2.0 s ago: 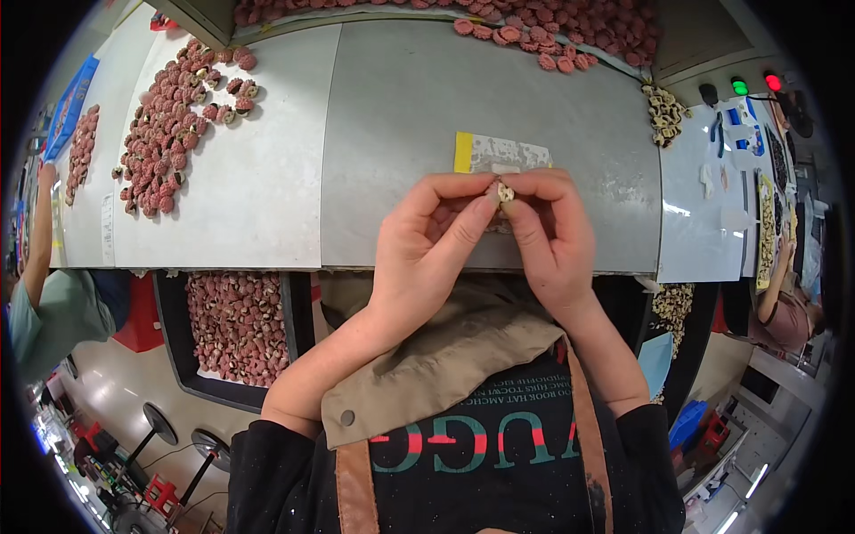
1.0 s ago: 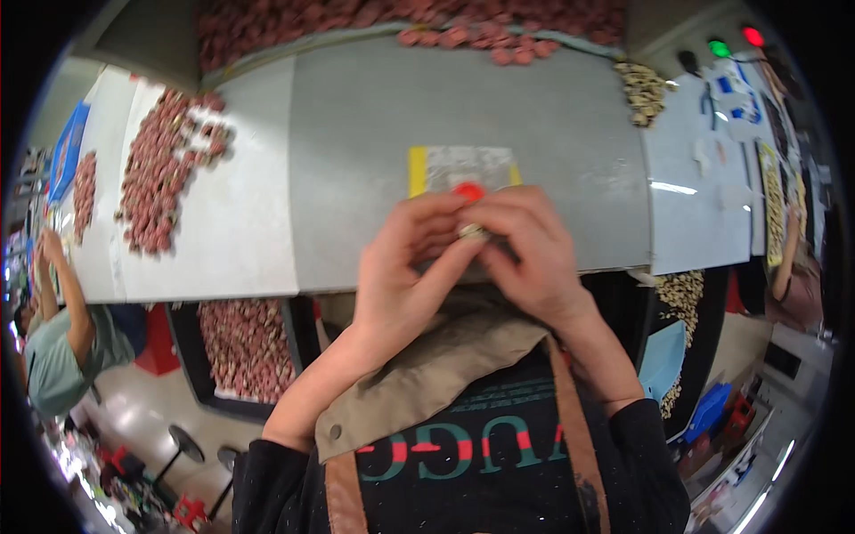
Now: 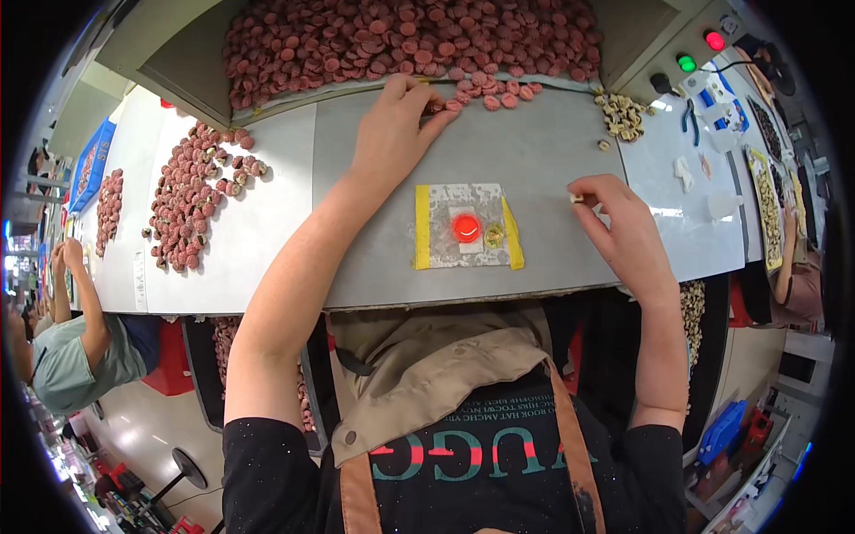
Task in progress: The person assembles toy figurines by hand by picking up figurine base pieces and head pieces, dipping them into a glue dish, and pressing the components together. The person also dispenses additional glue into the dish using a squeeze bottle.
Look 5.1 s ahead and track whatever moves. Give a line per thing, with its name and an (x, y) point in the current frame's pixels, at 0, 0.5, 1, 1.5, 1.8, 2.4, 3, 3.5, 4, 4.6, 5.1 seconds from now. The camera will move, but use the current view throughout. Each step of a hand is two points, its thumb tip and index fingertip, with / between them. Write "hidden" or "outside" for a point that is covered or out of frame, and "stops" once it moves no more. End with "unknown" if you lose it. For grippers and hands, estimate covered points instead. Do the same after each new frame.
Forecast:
cream figurine head: (577, 198) (548, 195) (542, 194) (497, 223) (461, 237) (454, 234) (443, 238) (454, 247) (448, 246) hidden hidden
pink figurine cap: hidden (396, 178) (430, 238) (436, 232) (434, 234) (438, 234) (445, 236) (456, 245) (446, 246) (270, 186) (270, 186)
pink figurine cap: hidden (418, 149) (419, 158) (419, 158) (419, 158) (419, 158) (419, 158) (419, 158) (419, 158) (398, 191) (378, 224)
cream figurine head: (604, 144) (604, 144) (604, 144) (604, 144) (604, 144) (604, 144) (604, 144) (604, 144) (604, 144) (578, 176) (553, 211)
left hand: (453, 117)/(437, 104) (413, 185)/(415, 170) (430, 234)/(435, 209) (423, 244)/(429, 213) (421, 243)/(429, 214) (401, 232)/(423, 210) (424, 241)/(428, 222) (452, 259)/(435, 221) (444, 256)/(435, 219) (425, 168)/(432, 145) (391, 223)/(394, 202)
right hand: (585, 206)/(584, 187) (556, 207)/(550, 188) (551, 208)/(545, 181) (511, 232)/(505, 215) (471, 243)/(464, 229) (465, 245)/(457, 226) (444, 259)/(445, 224) (463, 262)/(452, 235) (479, 256)/(470, 223) (576, 184)/(578, 168) (557, 224)/(555, 205)

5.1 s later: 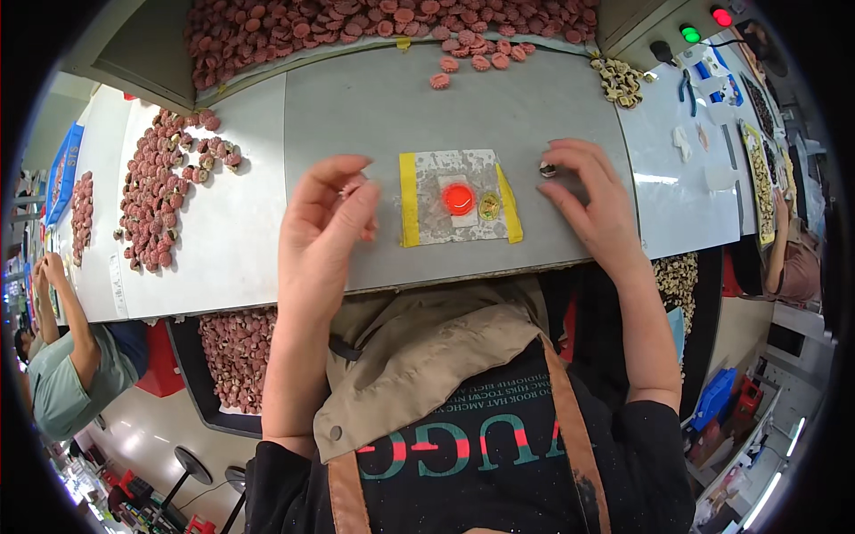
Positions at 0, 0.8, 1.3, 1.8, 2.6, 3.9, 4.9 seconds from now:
pink figurine cap: (351, 191) (409, 195) (414, 197) (420, 196) (432, 195) hidden (254, 152)
cream figurine head: (546, 170) (538, 178) (446, 203) (448, 207) (419, 197) (329, 162) hidden
pink figurine cap: (440, 80) (440, 80) (440, 80) (440, 80) (440, 80) (440, 80) (425, 91)
left hand: (366, 190)/(369, 166) (366, 197)/(398, 171) (371, 202)/(398, 176) (379, 202)/(400, 172) (401, 216)/(400, 183) (327, 174)/(325, 149) (437, 94)/(437, 73)
right hand: (553, 184)/(550, 163) (548, 188)/(547, 173) (465, 212)/(451, 192) (465, 211)/(450, 194) (432, 212)/(425, 186) (593, 111)/(597, 85) (645, 82)/(651, 78)

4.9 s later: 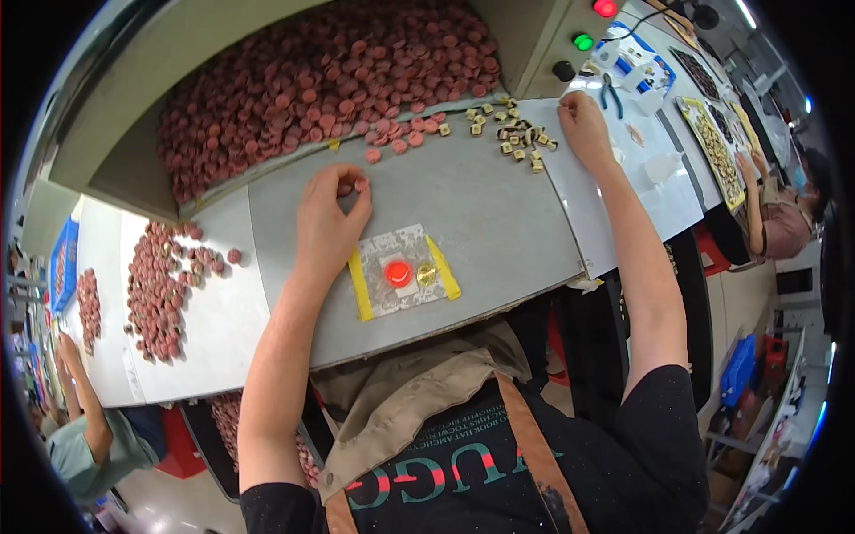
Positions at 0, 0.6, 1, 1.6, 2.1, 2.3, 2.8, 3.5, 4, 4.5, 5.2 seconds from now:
pink figurine cap: (359, 186) (342, 262) (362, 276) (365, 285) (375, 286) (372, 288) (393, 296) (381, 293) hidden hidden hidden
cream figurine head: hidden (441, 222) (433, 231) (379, 285) (378, 287) (359, 296) (379, 307) (374, 301) hidden hidden hidden
pink figurine cap: hidden hidden hidden hidden hidden hidden hidden hidden hidden (342, 217) (332, 298)
cream figurine head: hidden hidden hidden hidden hidden hidden hidden hidden (516, 153) (462, 219) (427, 240)
left hand: (362, 192)/(358, 173) (344, 272)/(341, 248) (322, 291)/(343, 264) (328, 303)/(344, 275) (332, 299)/(355, 280) (336, 296)/(360, 280) (362, 308)/(351, 275) (375, 306)/(357, 276) (310, 220)/(302, 194) (355, 213)/(353, 206) (340, 289)/(355, 263)
right hand: (560, 108)/(565, 101) (448, 231)/(436, 214) (445, 234)/(436, 221) (393, 288)/(378, 278) (391, 289)/(377, 279) (368, 299)/(357, 286) (372, 322)/(357, 300) (399, 299)/(385, 279) (523, 161)/(526, 147) (466, 228)/(468, 212) (438, 245)/(433, 232)

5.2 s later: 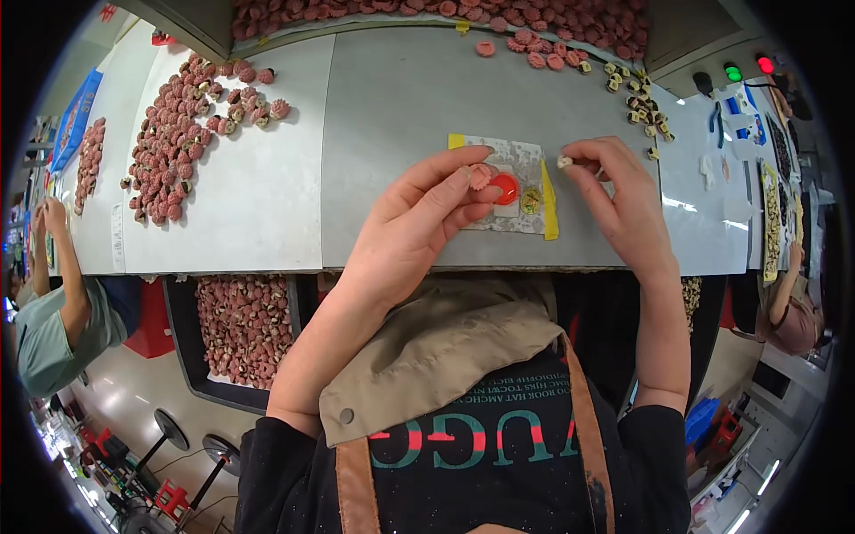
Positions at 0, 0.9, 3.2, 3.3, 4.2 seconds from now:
pink figurine cap: (478, 176) (489, 184) (247, 138) stops
cream figurine head: (565, 162) (506, 181) hidden hidden hidden
pink figurine cap: (485, 48) (485, 48) (422, 119) (417, 127) (462, 171)
cream figurine head: hidden hidden (630, 126) (628, 135) (557, 157)
left hand: (465, 172)/(481, 151) (472, 176)/(488, 161) (449, 122)/(453, 105) (442, 129)/(445, 112) (436, 163)/(466, 146)
right hand: (576, 172)/(575, 157) (519, 190)/(512, 170) (629, 136)/(636, 124) (626, 141)/(633, 129) (564, 168)/(562, 150)

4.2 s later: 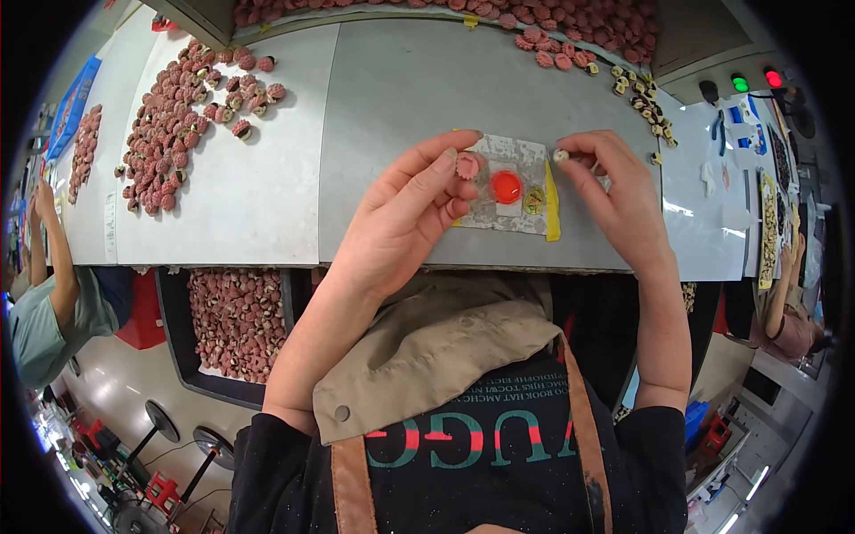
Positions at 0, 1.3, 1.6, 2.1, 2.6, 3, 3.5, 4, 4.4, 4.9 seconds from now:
pink figurine cap: (465, 166) (486, 167) (495, 176) (495, 191) (359, 136) (263, 111) stops
cream figurine head: (561, 156) (500, 168) (506, 179) (508, 192) hidden hidden hidden hidden hidden hidden
pink figurine cap: hidden hidden hidden hidden hidden hidden (437, 111) (487, 172) (477, 170) (488, 174)
cream figurine head: (656, 158) (656, 158) (656, 158) (656, 158) (656, 158) (648, 156) (601, 164) (543, 179) (506, 185) (514, 173)
left hand: (439, 157)/(470, 140) (477, 178)/(485, 152) (486, 178)/(488, 150) (507, 207)/(486, 148) (374, 134)/(375, 109) (525, 70)/(529, 46) (451, 121)/(452, 95) (472, 163)/(492, 147) (458, 163)/(479, 140) (464, 165)/(484, 149)
right hand: (568, 167)/(567, 149) (504, 187)/(505, 160) (501, 194)/(510, 161) (503, 199)/(508, 176) (608, 174)/(623, 146) (654, 166)/(659, 152) (609, 177)/(609, 154) (562, 187)/(562, 170) (521, 194)/(518, 179) (525, 187)/(520, 165)

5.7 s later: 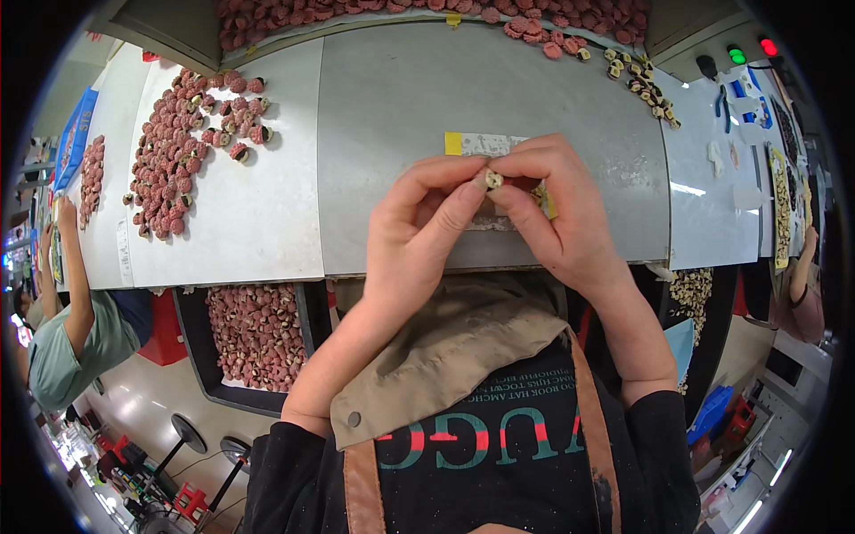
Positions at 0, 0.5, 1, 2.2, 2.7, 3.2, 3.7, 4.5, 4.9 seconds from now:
pink figurine cap: (484, 178) (492, 196) (486, 187) hidden hidden hidden hidden hidden hidden
cream figurine head: (494, 179) (501, 200) (495, 191) hidden hidden hidden hidden hidden hidden
pink figurine cap: hidden hidden hidden hidden (436, 123) (467, 166) (464, 173) (487, 178) (492, 191)
cream figurine head: hidden hidden hidden (619, 90) (577, 158) (552, 168) (500, 190) (500, 181) (502, 195)
left hand: (472, 191)/(473, 160) (506, 215)/(474, 154) (491, 203)/(472, 154) (560, 75)/(562, 60) (445, 127)/(444, 104) (449, 168)/(469, 142) (442, 174)/(463, 148) (470, 174)/(488, 161) (486, 192)/(489, 163)
right hand: (497, 200)/(499, 167) (496, 205)/(500, 180) (502, 208)/(496, 177) (618, 98)/(622, 85) (573, 172)/(576, 151) (565, 179)/(560, 160) (515, 198)/(509, 182) (514, 189)/(505, 165) (502, 205)/(506, 173)

